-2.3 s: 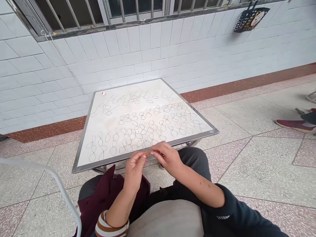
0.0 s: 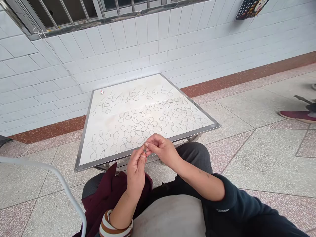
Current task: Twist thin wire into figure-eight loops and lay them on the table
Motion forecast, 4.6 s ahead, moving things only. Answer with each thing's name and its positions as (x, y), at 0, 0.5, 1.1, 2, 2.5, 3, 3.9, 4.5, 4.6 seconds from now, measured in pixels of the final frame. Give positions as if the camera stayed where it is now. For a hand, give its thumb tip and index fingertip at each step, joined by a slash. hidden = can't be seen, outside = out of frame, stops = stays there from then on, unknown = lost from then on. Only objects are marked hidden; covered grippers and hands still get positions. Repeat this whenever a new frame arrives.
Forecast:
left hand: (144, 154)/(145, 145) (142, 154)/(140, 143) (141, 153)/(139, 143) (139, 153)/(142, 145) (140, 154)/(142, 144) (143, 156)/(140, 142) stops
right hand: (144, 145)/(147, 145) (146, 151)/(150, 147) (145, 153)/(147, 149) (145, 152)/(148, 148) (145, 150)/(149, 147) (146, 147)/(151, 143) (144, 152)/(148, 149) stops

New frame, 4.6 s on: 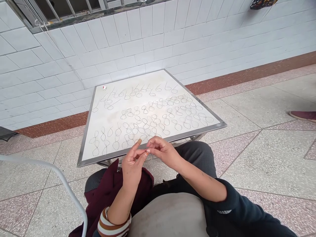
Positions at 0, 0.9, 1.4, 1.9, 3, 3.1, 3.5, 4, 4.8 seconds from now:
left hand: (147, 153)/(140, 140) (142, 150)/(136, 143) (145, 151)/(137, 140) (144, 152)/(137, 140) (143, 151)/(136, 142) (144, 152)/(136, 142) (146, 153)/(137, 142) (146, 153)/(137, 142) (142, 153)/(135, 145)

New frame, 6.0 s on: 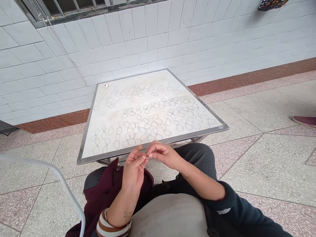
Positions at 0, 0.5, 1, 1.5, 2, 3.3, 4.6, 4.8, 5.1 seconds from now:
thin dark wire loop: (148, 156) (149, 157) (150, 158) (148, 160) (148, 165) (148, 161) (138, 162) stops
left hand: (146, 154)/(141, 147) (147, 155)/(142, 147) (148, 156)/(141, 145) (148, 157)/(142, 145) (151, 161)/(147, 146) (146, 157)/(138, 144) (136, 153)/(128, 146) stops
right hand: (149, 156)/(149, 156) (152, 154)/(153, 152) (151, 149)/(151, 152) (148, 151)/(148, 152) (151, 154)/(147, 159) (149, 148)/(147, 149) (139, 161)/(136, 160) (140, 161)/(136, 162) (139, 163)/(139, 157)

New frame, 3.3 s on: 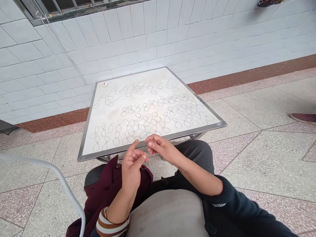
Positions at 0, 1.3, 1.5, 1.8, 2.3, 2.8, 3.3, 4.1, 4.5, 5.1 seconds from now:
thin dark wire loop: (147, 157) (137, 158) (137, 158) (137, 156) (135, 152) (136, 150) (136, 151) (140, 149) (140, 148) (146, 147)
left hand: (144, 153)/(137, 141) (135, 149)/(127, 143) (135, 149)/(128, 143) (134, 148)/(127, 142) (133, 145)/(123, 140) (135, 144)/(125, 140) (135, 145)/(125, 141) (136, 146)/(129, 141) (137, 146)/(131, 140) (145, 150)/(141, 142)
right hand: (148, 144)/(146, 145) (138, 157)/(135, 156) (139, 158)/(135, 158) (138, 159)/(138, 154) (138, 154)/(137, 146) (138, 152)/(139, 142) (138, 153)/(139, 146) (145, 150)/(142, 152) (144, 148)/(143, 147) (147, 141)/(146, 142)

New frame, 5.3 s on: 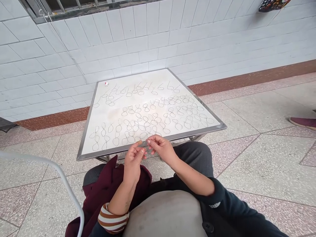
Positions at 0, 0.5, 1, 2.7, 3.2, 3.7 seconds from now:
thin dark wire loop: (147, 147) (148, 145) (139, 120) (119, 114) stops
left hand: (145, 149)/(142, 142) (142, 150)/(141, 144) (152, 162)/(153, 159) (152, 158)/(154, 157) (150, 155)/(147, 151) (152, 151)/(156, 152)
right hand: (147, 141)/(147, 142) (147, 141)/(148, 143) (140, 118)/(141, 120) (120, 110)/(119, 112) (126, 186)/(128, 177) unknown

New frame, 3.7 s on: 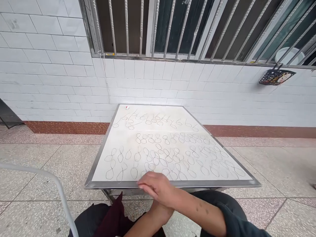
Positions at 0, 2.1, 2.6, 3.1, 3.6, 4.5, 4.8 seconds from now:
thin dark wire loop: hidden (141, 139) (169, 159) (186, 190) (191, 203) (191, 209) (190, 207)

